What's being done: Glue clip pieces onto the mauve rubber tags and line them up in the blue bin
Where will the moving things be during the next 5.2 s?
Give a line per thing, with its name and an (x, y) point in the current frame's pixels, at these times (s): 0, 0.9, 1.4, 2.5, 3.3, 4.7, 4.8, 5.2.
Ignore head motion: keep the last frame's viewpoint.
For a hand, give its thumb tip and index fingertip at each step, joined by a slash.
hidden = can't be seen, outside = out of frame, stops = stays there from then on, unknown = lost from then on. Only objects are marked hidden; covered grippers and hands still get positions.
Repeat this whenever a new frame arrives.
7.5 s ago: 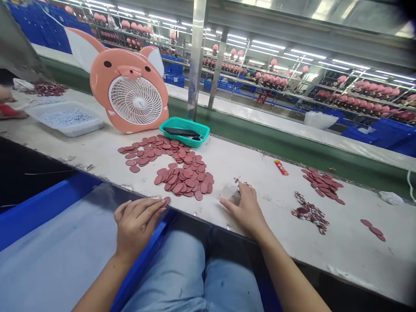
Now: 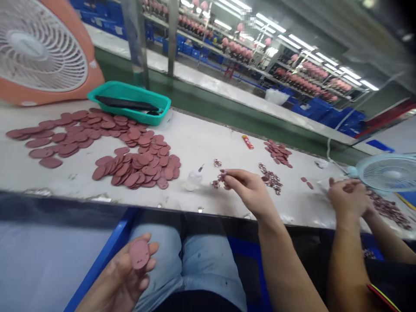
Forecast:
mauve oval rubber tag: (139, 254) (155, 284) (154, 279) (143, 303) (149, 274) (150, 271) (148, 270) (145, 270)
small maroon and white clip piece: (222, 176) (163, 280) (161, 278) hidden (156, 276) (152, 272) (151, 272) (147, 270)
left hand: (136, 250)/(144, 238) (150, 275)/(166, 277) (147, 275)/(160, 273) outside/(156, 284) (145, 265)/(163, 262) (147, 269)/(154, 265) (144, 268)/(153, 265) (138, 269)/(149, 264)
right hand: (222, 176)/(216, 176) (165, 291)/(156, 285) (167, 283)/(159, 280) unknown

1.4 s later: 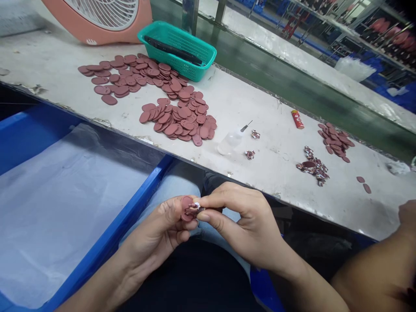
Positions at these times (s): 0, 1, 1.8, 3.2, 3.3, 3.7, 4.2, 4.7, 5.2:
mauve oval rubber tag: (187, 208) (182, 218) (183, 203) (182, 202) (181, 201) (178, 200) (172, 194) (150, 174) (119, 151)
small maroon and white clip piece: (195, 208) hidden (190, 206) (186, 202) (185, 202) (182, 199) (175, 193) (142, 185) (108, 154)
left hand: (183, 202)/(191, 207) (178, 227)/(192, 210) (182, 194)/(194, 200) (182, 199)/(185, 200) (180, 197)/(184, 199) (174, 196)/(181, 198) (162, 187)/(177, 192) (149, 187)/(146, 190) (116, 153)/(117, 153)

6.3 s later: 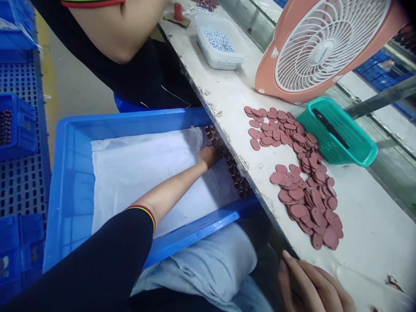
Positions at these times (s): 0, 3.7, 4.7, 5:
translucent glue bottle with needle tip: (367, 289) outside hidden hidden
left hand: (221, 154)/(219, 149) outside outside outside
right hand: (284, 256)/(294, 256) outside unknown

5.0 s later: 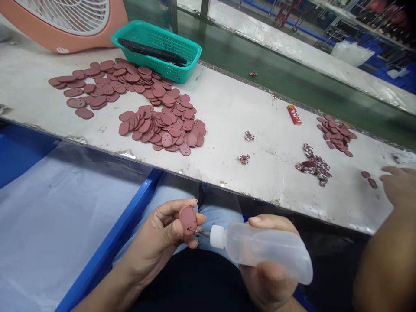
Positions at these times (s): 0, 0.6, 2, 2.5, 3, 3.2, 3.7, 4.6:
translucent glue bottle with needle tip: (265, 249) (263, 246) (219, 113) (221, 108) stops
mauve oval rubber tag: (188, 219) (186, 219) hidden hidden (176, 210) (186, 225) (188, 235) (187, 237)
small maroon and white clip piece: (249, 136) (249, 136) (249, 136) (249, 132) (231, 169) (206, 212) (202, 231) (197, 240)
right hand: (274, 266)/(254, 226) (275, 260)/(256, 224) (207, 120)/(218, 107) (241, 133)/(247, 129) (233, 166)/(221, 163) (208, 224)/(200, 208) (201, 247)/(196, 237) (201, 250)/(192, 246)

